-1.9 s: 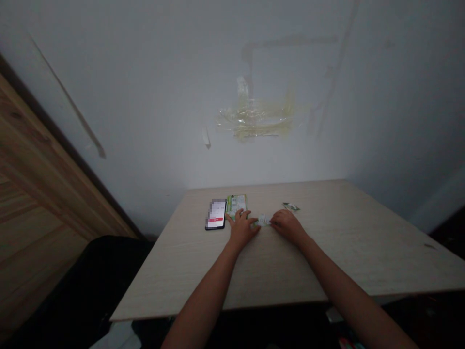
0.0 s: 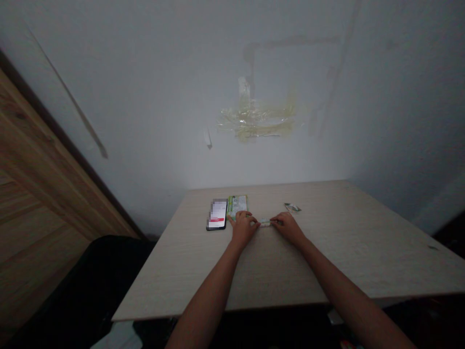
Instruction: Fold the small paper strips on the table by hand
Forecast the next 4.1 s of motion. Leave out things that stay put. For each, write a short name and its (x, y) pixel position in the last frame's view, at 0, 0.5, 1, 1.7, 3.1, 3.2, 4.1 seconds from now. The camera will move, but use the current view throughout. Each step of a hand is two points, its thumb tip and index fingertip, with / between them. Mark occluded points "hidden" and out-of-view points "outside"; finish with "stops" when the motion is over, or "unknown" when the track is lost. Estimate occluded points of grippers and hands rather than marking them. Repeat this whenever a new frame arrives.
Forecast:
right hand: (272, 223)/(270, 221) (272, 221)/(270, 220) (273, 221)/(270, 220) (272, 222)/(268, 220) (270, 223)/(266, 221) (270, 224)/(266, 222) (271, 217)/(267, 212)

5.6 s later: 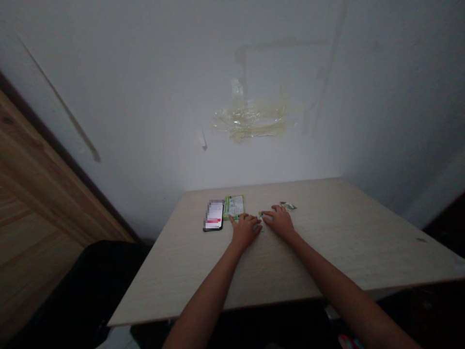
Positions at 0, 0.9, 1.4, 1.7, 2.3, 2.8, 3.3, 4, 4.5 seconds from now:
right hand: (264, 217)/(263, 211) (264, 225)/(263, 213) (263, 232)/(263, 213) (266, 224)/(266, 214) (264, 226)/(267, 212) (265, 228)/(265, 216) (266, 223)/(264, 222) (266, 216)/(262, 212) (265, 219)/(262, 216)

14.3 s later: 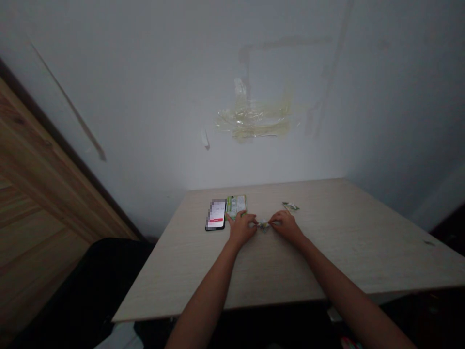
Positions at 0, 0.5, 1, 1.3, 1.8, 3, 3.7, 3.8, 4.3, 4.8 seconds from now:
left hand: (255, 227)/(258, 225) (262, 227)/(259, 224) (264, 227)/(262, 223) (265, 228)/(262, 222) (265, 228)/(265, 222) (266, 227)/(263, 218) (265, 227)/(263, 219) (265, 227)/(263, 219) (262, 226)/(262, 219) (260, 225)/(261, 222)

